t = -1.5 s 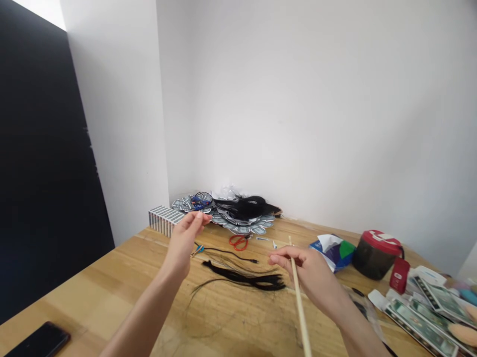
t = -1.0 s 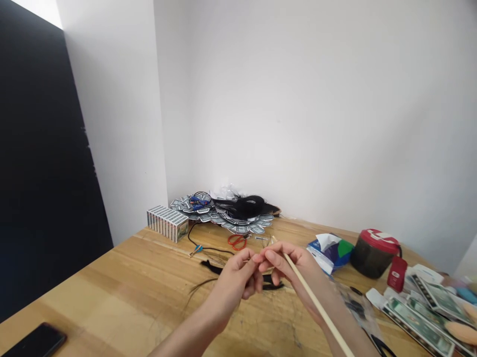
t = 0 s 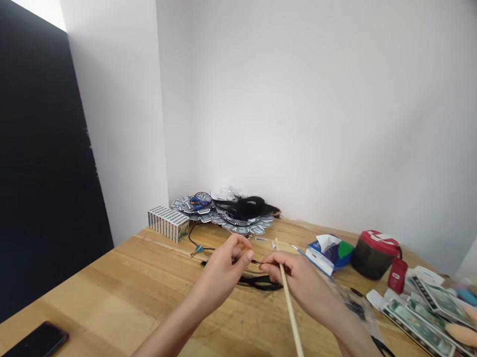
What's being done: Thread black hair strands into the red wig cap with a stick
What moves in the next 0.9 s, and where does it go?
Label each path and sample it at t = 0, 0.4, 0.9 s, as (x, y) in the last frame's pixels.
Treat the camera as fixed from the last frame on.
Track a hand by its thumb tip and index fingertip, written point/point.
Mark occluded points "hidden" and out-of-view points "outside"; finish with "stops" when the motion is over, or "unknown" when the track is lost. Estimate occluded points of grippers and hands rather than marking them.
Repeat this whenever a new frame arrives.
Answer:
wooden stick: (289, 302) (336, 286) (329, 266)
thin strand of black hair: (257, 262) (266, 251) (249, 233)
left hand: (253, 252)/(252, 257) (254, 248)/(247, 268) (206, 212)/(206, 221)
right hand: (260, 263)/(263, 279) (283, 242)/(282, 256) (293, 235)/(293, 248)

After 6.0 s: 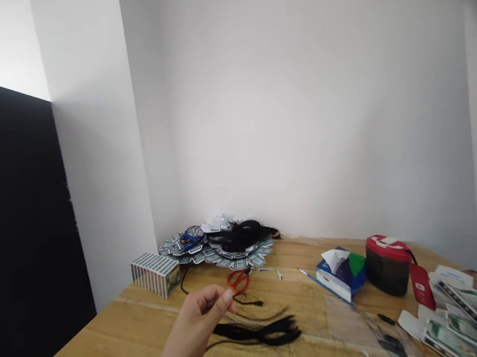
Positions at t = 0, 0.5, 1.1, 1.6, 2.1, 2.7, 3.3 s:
wooden stick: hidden hidden (281, 334) (283, 355) outside outside outside
thin strand of black hair: (242, 314) (250, 301) (252, 314) (249, 307) (238, 299) (250, 311) (255, 318)
left hand: (237, 286)/(231, 315) (242, 295)/(239, 322) (256, 303)/(253, 335) (247, 301)/(243, 322) (234, 281)/(237, 299) (251, 306)/(247, 312) (251, 321)/outside

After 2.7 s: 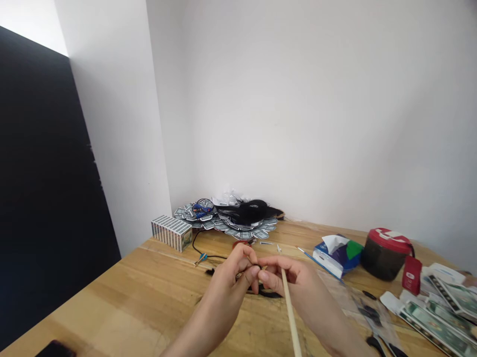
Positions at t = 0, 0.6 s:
left hand: (260, 263)/(256, 267) (259, 274)/(257, 301)
right hand: (252, 269)/(248, 268) (265, 265)/(267, 283)

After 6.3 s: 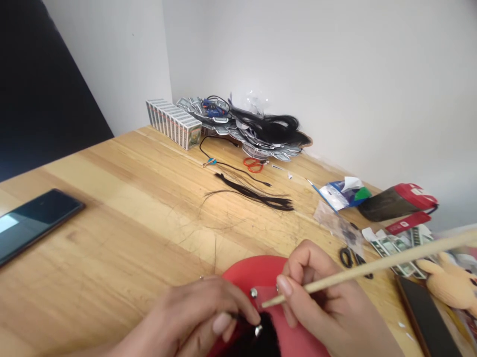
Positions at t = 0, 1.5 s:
wooden stick: (369, 268) (352, 255)
right hand: (279, 275)/(294, 296) (277, 269)/(289, 309)

